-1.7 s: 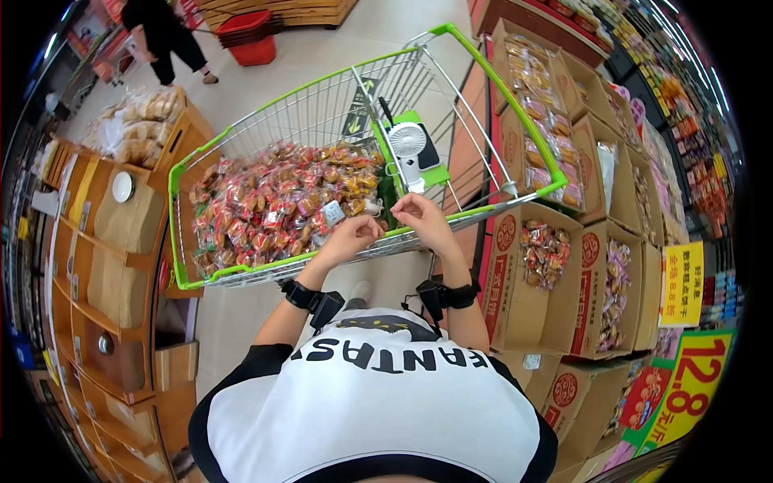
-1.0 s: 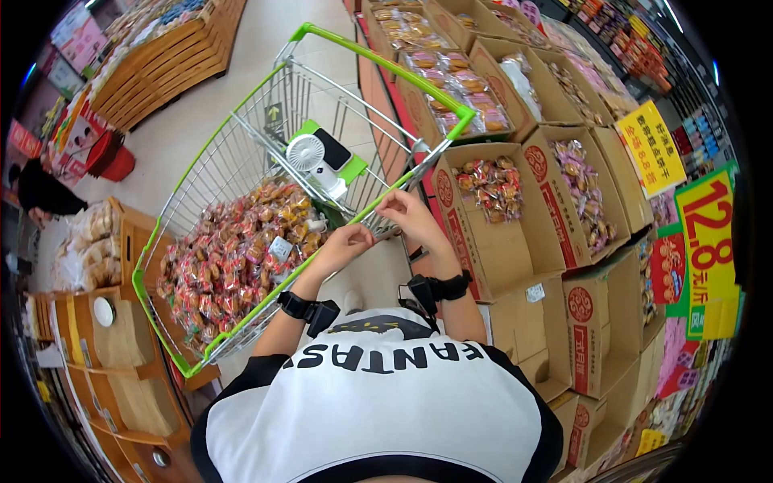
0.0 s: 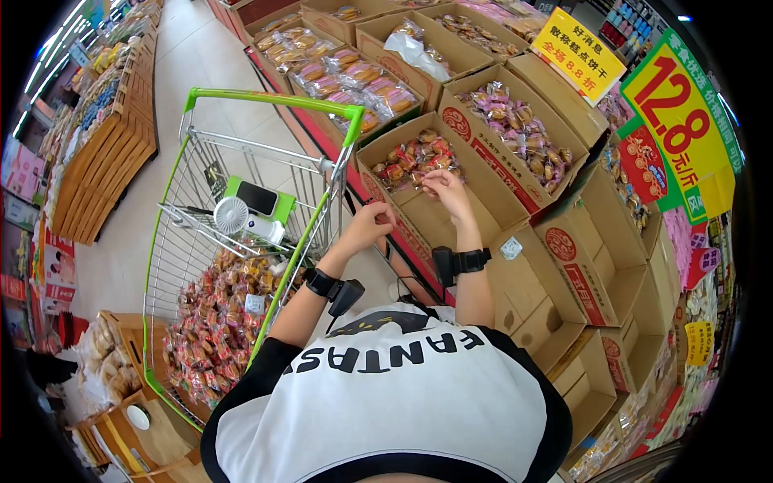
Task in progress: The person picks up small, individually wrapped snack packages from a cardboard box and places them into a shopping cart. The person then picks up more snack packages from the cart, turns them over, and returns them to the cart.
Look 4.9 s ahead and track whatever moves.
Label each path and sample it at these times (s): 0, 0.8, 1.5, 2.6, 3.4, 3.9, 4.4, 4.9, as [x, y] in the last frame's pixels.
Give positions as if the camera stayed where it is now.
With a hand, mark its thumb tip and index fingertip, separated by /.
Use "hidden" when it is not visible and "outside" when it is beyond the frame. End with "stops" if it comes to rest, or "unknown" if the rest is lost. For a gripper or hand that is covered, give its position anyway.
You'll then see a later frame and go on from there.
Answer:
red and clear wrapped pastry: hidden hidden hidden [410, 169] [432, 162] [394, 170] [343, 201] [275, 249]
left hand: [391, 225]/[390, 223] [411, 164]/[410, 150] [415, 161]/[406, 144] [403, 157]/[400, 158] [428, 150]/[426, 148] [375, 167]/[376, 164] [319, 211]/[323, 208] [254, 264]/[256, 260]
right hand: [427, 178]/[426, 174] [445, 180]/[443, 181] [447, 178]/[443, 179] [447, 180]/[443, 181] [432, 181]/[431, 175] [412, 177]/[405, 163] [366, 189]/[358, 181] [288, 240]/[283, 220]

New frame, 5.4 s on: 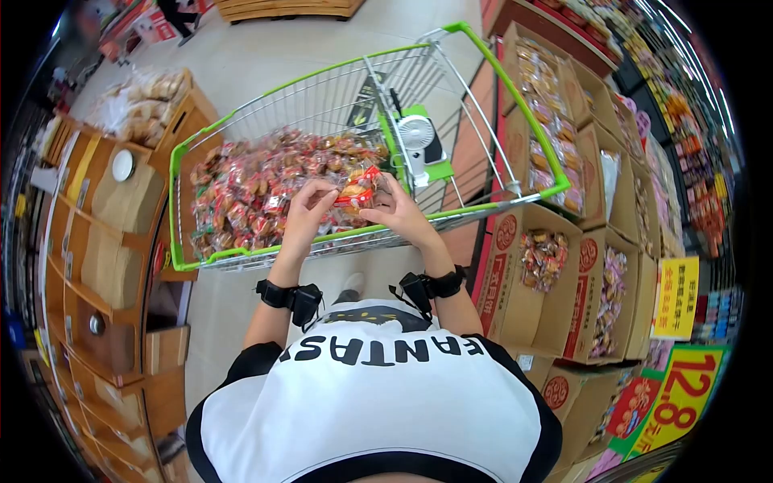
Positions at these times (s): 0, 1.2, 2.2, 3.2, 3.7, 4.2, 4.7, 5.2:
red and clear wrapped pastry: [356, 193] [227, 237] hidden hidden hidden hidden hidden hidden
left hand: [334, 191]/[335, 189] [216, 247]/[210, 241] [258, 212]/[265, 209] [406, 198]/[410, 193] [479, 225]/[488, 223] [522, 261]/[528, 261] [538, 265]/[538, 268] [527, 255]/[522, 246]
right hand: [364, 210]/[372, 169] [227, 224]/[236, 219] [277, 208]/[272, 207] [439, 203]/[442, 200] [517, 221]/[518, 219] [556, 256]/[557, 255] [549, 267]/[546, 263] [544, 275]/[539, 273]

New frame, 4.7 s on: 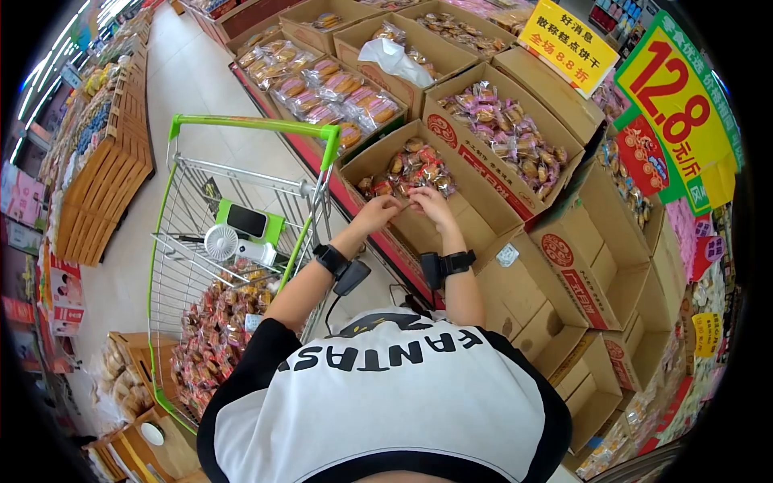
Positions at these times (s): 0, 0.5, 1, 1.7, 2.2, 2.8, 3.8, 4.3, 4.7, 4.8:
left hand: [397, 207]/[401, 206] [400, 193]/[390, 191] [391, 202]/[384, 197] [418, 184]/[429, 180] [375, 188]/[375, 187] [382, 195]/[375, 188] [388, 202]/[376, 194] [381, 198]/[375, 192] stops
right hand: [414, 190]/[409, 189] [424, 195]/[419, 198] [426, 193]/[420, 194] [425, 190]/[423, 191] [427, 195]/[427, 193] [430, 195]/[432, 191] [436, 194]/[435, 192] [441, 193]/[439, 194] [430, 195]/[430, 194] [431, 196]/[431, 195]

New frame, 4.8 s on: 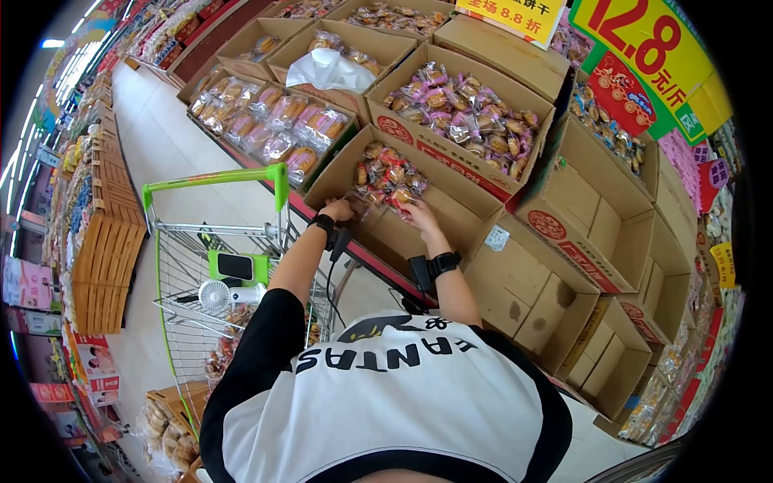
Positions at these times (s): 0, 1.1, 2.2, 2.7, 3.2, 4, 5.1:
red and clear wrapped pastry: [401, 200] [393, 196] [295, 252] [252, 318] [242, 368] [244, 415] [225, 436]
red and clear wrapped pastry: [358, 205] [371, 181] [262, 270] [229, 342] [228, 392] [243, 428] [232, 447]
left hand: [353, 211]/[345, 207] [368, 193]/[372, 178] [259, 279]/[251, 263] [229, 353]/[210, 340] [224, 399]/[210, 393] [235, 428]/[233, 428] [239, 448]/[235, 448]
right hand: [400, 201]/[401, 199] [389, 198]/[387, 190] [300, 262]/[290, 241] [257, 324]/[244, 305] [245, 373]/[234, 364] [248, 422]/[238, 413] [223, 434]/[218, 426]

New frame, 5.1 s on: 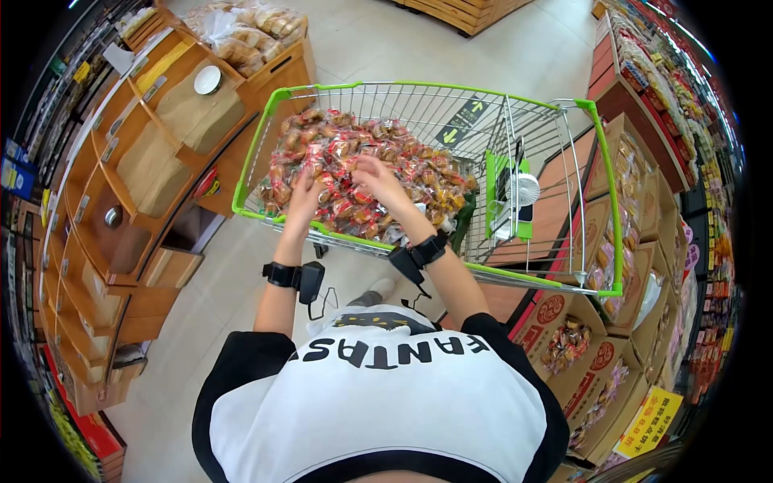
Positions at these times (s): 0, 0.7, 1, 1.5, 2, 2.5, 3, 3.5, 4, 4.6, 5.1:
left hand: [320, 180]/[309, 165] [413, 212]/[421, 211] [459, 227]/[466, 227] [519, 262]/[524, 263] [551, 287]/[554, 289] [568, 313]/[570, 315] [575, 343]/[575, 344] [567, 357]/[565, 359] [567, 356]/[566, 355] [570, 358]/[569, 360] [556, 370]/[553, 376]
right hand: [356, 169]/[358, 155] [433, 217]/[426, 210] [478, 234]/[472, 225] [534, 272]/[531, 263] [561, 300]/[558, 291] [575, 325]/[571, 319] [579, 352]/[577, 347] [565, 368]/[565, 363] [558, 375]/[559, 369] stops

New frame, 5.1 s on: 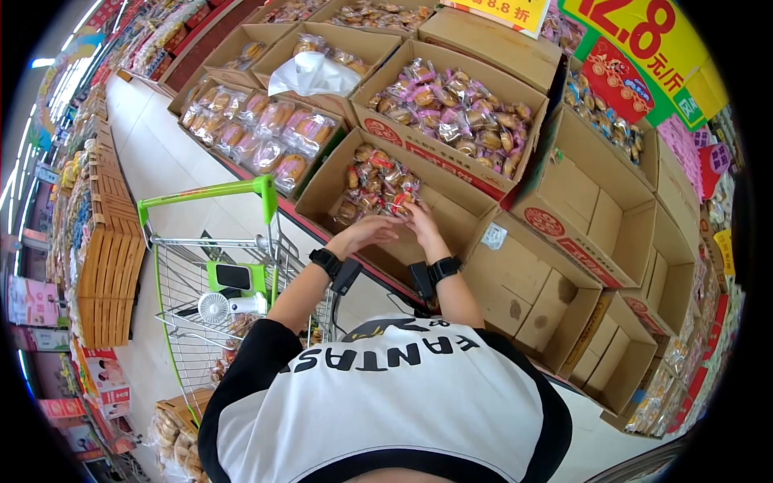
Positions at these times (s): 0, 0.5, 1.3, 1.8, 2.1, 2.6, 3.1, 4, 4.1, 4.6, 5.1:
red and clear wrapped pastry: [401, 205] [406, 205] [403, 209] [396, 215] [398, 213] [402, 209] [406, 205] [407, 203] [404, 203] [361, 206] [273, 272]
red and clear wrapped pastry: hidden hidden [376, 195] [383, 198] [368, 206] [372, 210] [370, 205] [365, 202] [361, 205] [333, 224] [263, 295]
left hand: [391, 223]/[403, 219] [383, 206]/[380, 197] [374, 200]/[371, 189] [366, 188]/[379, 184] [355, 196]/[368, 188] [358, 207]/[371, 196] [364, 211]/[368, 210] [354, 184]/[355, 186] [349, 190]/[350, 190] [331, 225]/[326, 210] [261, 293]/[251, 284]
right hand: [406, 200]/[407, 197] [411, 197]/[414, 195] [407, 200]/[409, 197] [401, 203]/[398, 197] [395, 202]/[385, 199] [384, 210]/[380, 200] [406, 199]/[415, 193] [410, 197]/[419, 193] [409, 198]/[417, 192] [372, 208]/[370, 190] [281, 285]/[275, 257]

